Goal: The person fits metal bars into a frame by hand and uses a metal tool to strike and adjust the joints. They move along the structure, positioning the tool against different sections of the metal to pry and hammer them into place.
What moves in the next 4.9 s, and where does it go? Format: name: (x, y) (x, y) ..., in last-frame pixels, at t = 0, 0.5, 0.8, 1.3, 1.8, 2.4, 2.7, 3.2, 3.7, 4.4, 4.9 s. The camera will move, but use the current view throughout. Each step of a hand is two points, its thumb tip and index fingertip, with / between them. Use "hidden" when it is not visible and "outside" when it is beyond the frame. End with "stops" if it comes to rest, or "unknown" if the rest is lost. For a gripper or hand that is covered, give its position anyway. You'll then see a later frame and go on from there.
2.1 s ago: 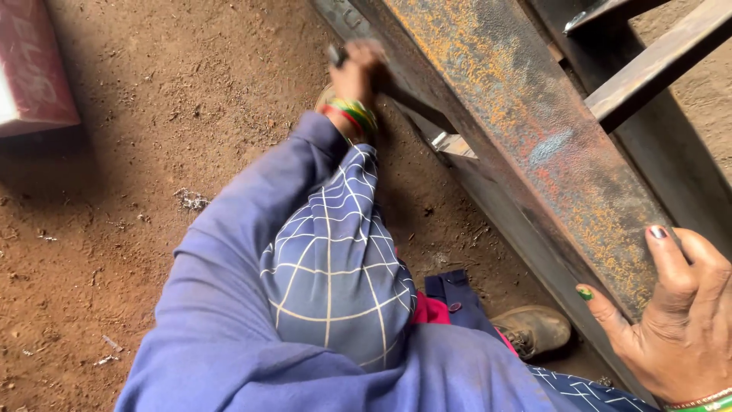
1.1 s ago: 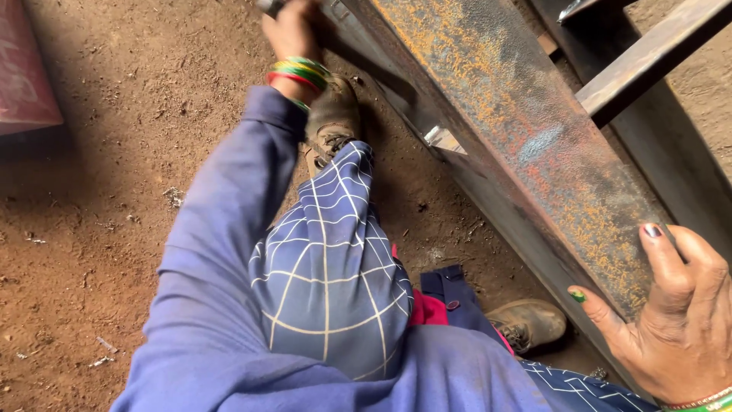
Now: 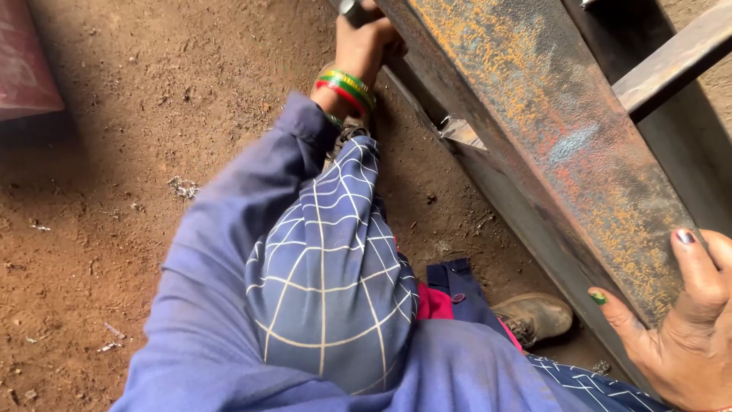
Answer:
steel chisel: (396, 65) (398, 67) (351, 39) (361, 45) (404, 70) (390, 75) (348, 25) (387, 55) (436, 94) (464, 96) hidden
left hand: (385, 16)/(385, 19) (384, 12)/(388, 22) outside (341, 0)/(341, 0) (380, 23)/(380, 14) (371, 27)/(368, 21) outside (385, 14)/(381, 13) (445, 111)/(447, 99) (479, 92)/(476, 86) (611, 212)/(591, 201)
right hand: (594, 289)/(687, 248) (593, 286)/(682, 246) (587, 293)/(672, 245) (585, 289)/(669, 241) (599, 288)/(696, 244) (600, 285)/(691, 246) (600, 290)/(692, 243) (601, 288)/(700, 250) (606, 292)/(699, 253) (629, 276)/outside (601, 283)/(643, 275)

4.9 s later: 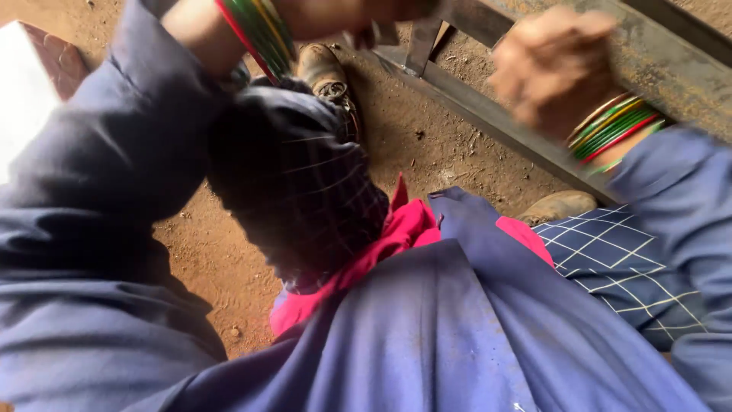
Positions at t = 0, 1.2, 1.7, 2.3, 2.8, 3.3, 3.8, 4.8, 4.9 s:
steel chisel: hidden (535, 140) (526, 130) (533, 125) (502, 112) (479, 97) (466, 85) (454, 86) (452, 84)
left hand: (392, 27)/(389, 33) (412, 162)/(408, 160) (401, 162)/(401, 162) (396, 165)/(391, 156) (404, 163)/(402, 149) (411, 168)/(402, 158) (399, 172)/(392, 161) (398, 163)/(398, 149) (405, 151)/(401, 142)
right hand: (495, 88)/(506, 56) (544, 156)/(546, 139) (531, 138)/(541, 144) (527, 126)/(536, 116) (502, 118)/(509, 106) (477, 111)/(486, 109) (466, 98)/(478, 95) (453, 100)/(468, 100) (452, 102)/(468, 97)

